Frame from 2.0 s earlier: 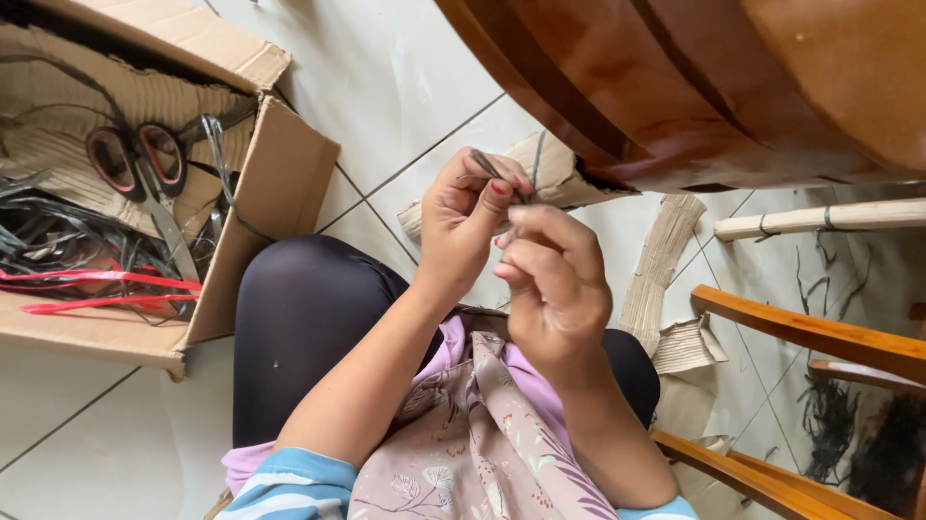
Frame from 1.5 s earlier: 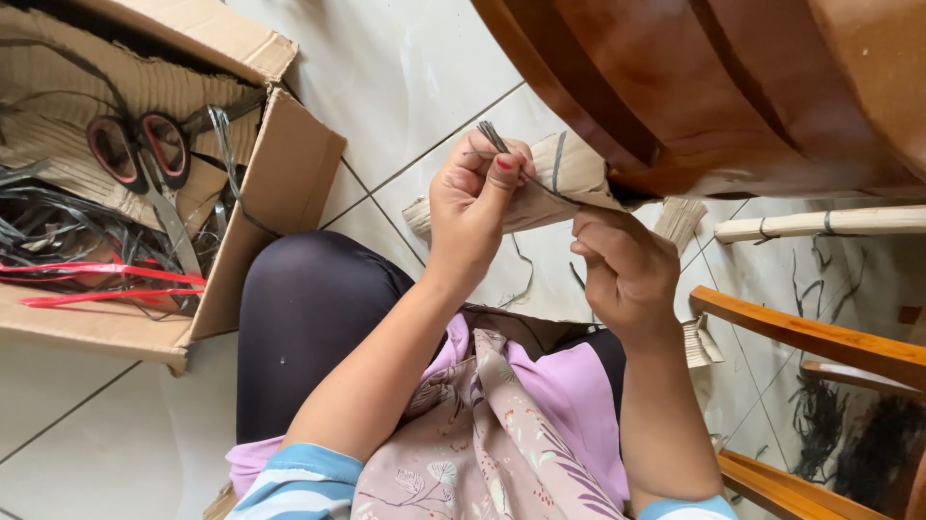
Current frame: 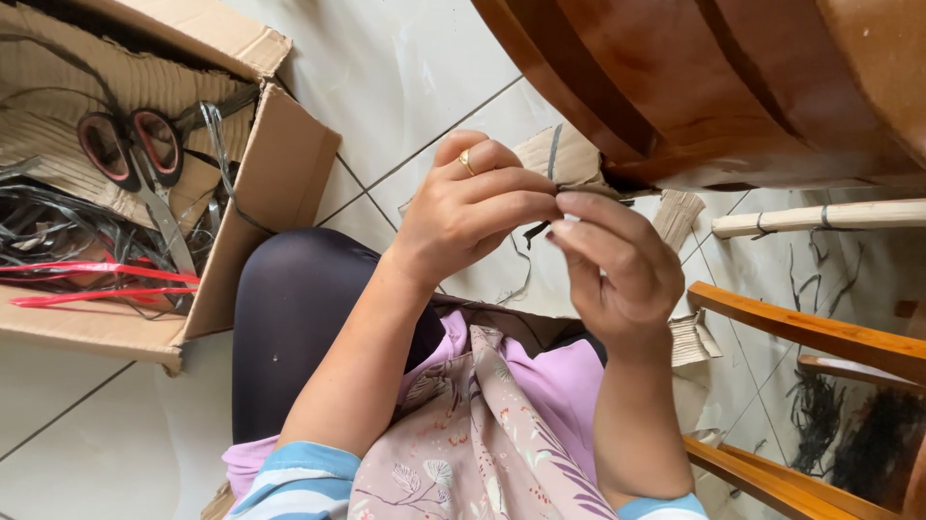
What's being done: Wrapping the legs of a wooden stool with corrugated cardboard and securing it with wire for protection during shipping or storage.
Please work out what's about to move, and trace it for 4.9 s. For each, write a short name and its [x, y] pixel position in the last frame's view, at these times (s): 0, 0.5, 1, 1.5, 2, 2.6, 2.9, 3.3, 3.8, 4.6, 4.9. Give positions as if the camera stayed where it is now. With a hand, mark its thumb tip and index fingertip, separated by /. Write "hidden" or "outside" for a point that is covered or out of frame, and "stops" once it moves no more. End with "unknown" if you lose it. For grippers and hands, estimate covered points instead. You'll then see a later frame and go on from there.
dark grey plastic tie: hidden hidden hidden hidden hidden hidden hidden [582, 291] [582, 291] [582, 291] [574, 315]
left hand: [557, 199]/[558, 208] [541, 184]/[544, 203] [525, 204]/[537, 133] [523, 190]/[517, 192] [530, 204]/[510, 117] [524, 199]/[497, 139] [511, 176]/[473, 184] [497, 180]/[460, 149] [531, 323]/[531, 329] [579, 308]/[595, 287] [567, 306]/[565, 303]
right hand: [552, 223]/[557, 223] [561, 205]/[559, 208] [569, 208]/[565, 195] [550, 203]/[551, 204] [556, 212]/[550, 215] [542, 207]/[545, 204] [566, 213]/[573, 223] [595, 215]/[645, 205] [597, 382]/[598, 372] [571, 385]/[572, 372] [581, 379]/[581, 369]

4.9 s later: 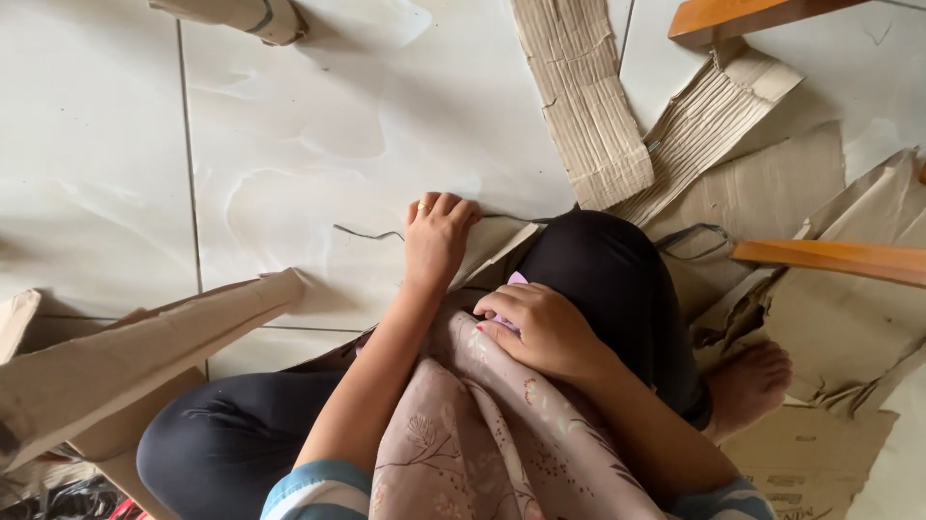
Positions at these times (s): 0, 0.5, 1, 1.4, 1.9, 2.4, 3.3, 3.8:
dark grey plastic tie: [499, 215] [436, 293] [282, 351] [299, 218] [147, 224] [130, 290] [173, 353] [165, 354]
left hand: [479, 216]/[474, 215] [410, 287]/[414, 293] [173, 393]/[186, 377] [49, 314]/[115, 307] [7, 331]/[40, 263] [14, 347]/[35, 308] [154, 362]/[142, 362] [168, 363]/[167, 359]
right hand: [485, 324]/[480, 312] [458, 290]/[442, 261] [365, 327]/[363, 328] [327, 259]/[330, 259] [249, 228]/[249, 240] [225, 249]/[250, 277] [151, 394]/[147, 397] [105, 410]/[108, 391]

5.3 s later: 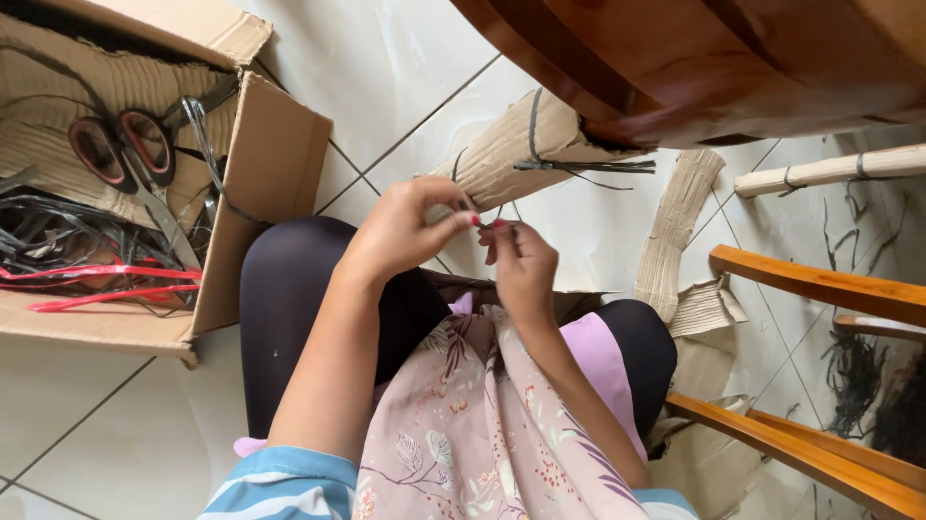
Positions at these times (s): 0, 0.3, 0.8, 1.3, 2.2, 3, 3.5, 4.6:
dark grey plastic tie: [475, 214] [461, 200] [471, 178] [482, 180] [488, 176] [494, 175] [501, 184] [486, 165]
left hand: [474, 218]/[467, 219] [441, 163]/[445, 183] [438, 126]/[446, 147] [442, 124]/[457, 136] [453, 110]/[471, 119] [493, 160]/[495, 163] [495, 187]/[491, 180] [484, 174]/[485, 180]
right hand: [498, 219]/[480, 240] [461, 237]/[456, 260] [475, 235]/[474, 243] [505, 203]/[511, 221] [494, 194]/[491, 226] [493, 195]/[492, 215] [502, 207]/[496, 236] [486, 183]/[484, 185]

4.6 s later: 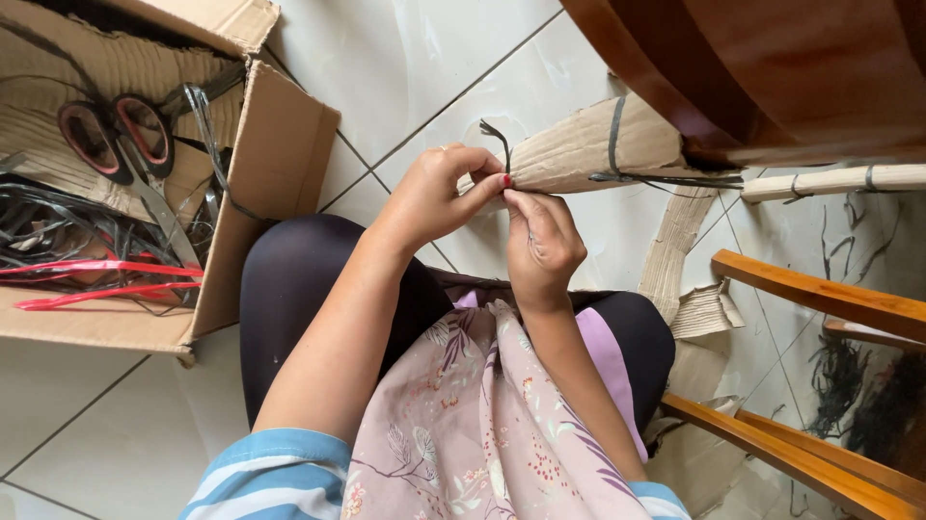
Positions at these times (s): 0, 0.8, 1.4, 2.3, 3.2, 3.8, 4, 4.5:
dark grey plastic tie: [506, 170] [501, 188] [506, 194] [508, 182] stops
left hand: [502, 180]/[502, 186] [484, 177]/[482, 145] [504, 193]/[499, 176] [502, 195]/[494, 154] [495, 198]/[488, 150] [496, 197]/[491, 148] [497, 196]/[493, 141] [495, 196]/[478, 148]

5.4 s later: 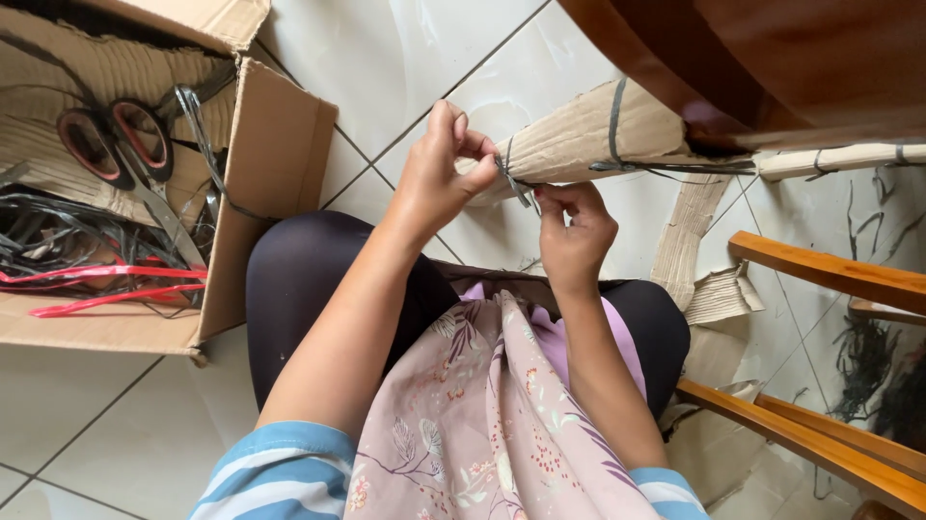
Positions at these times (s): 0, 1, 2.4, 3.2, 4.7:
dark grey plastic tie: [509, 176] [562, 136] stops
open cardboard box: [136, 166] [136, 166] outside outside outside
left hand: [490, 163]/[465, 140] [332, 367]/[346, 363] [334, 273]/[339, 265] [336, 278]/[343, 255] [331, 262]/[337, 242]
right hand: [542, 189]/[544, 190] [541, 329]/[529, 309] [2, 312]/[31, 308] [22, 243]/outside [292, 137]/[296, 151]

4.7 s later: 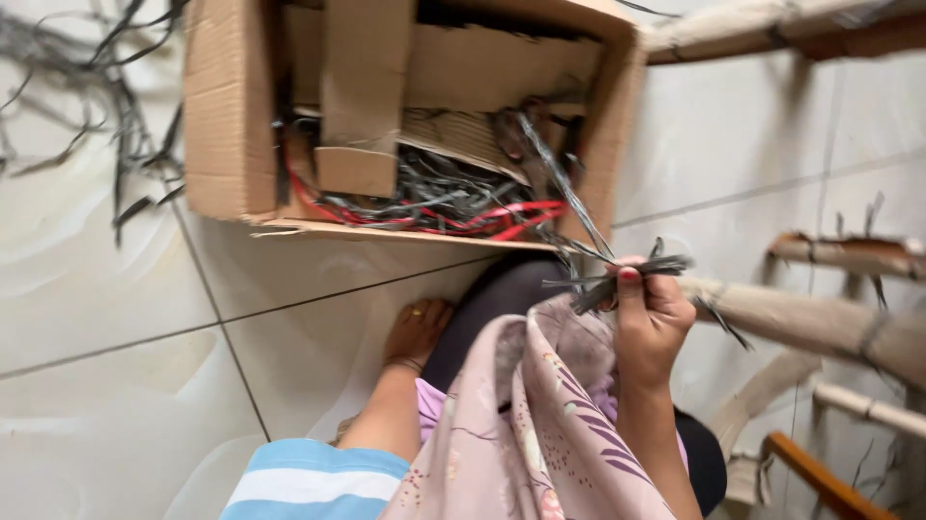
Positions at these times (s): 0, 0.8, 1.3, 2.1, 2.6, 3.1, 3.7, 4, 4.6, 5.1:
bunch of dark grey plastic ties: [615, 267] outside outside outside outside [830, 505] [749, 434] [697, 424] [690, 432] [690, 432]
short corrugated cardboard strip: [742, 480] [742, 480] [742, 480] [742, 480] [742, 480] [742, 480] [742, 480] [742, 480] [725, 414] [745, 500]
left hand: [443, 322]/[454, 307] [469, 323]/[473, 318] [475, 304]/[478, 301] [538, 283]/[551, 275] [604, 261]/[620, 259] [732, 300]/[717, 293] [613, 383]/[602, 369] [624, 372]/[612, 359] [681, 366]/[687, 379] [731, 438]/[739, 452]
right hand: [626, 265]/[609, 270] outside outside outside outside [795, 511]/[783, 511] [718, 436]/[708, 447] [665, 436]/[661, 454] [654, 414]/[646, 413] [728, 510]/[735, 516]

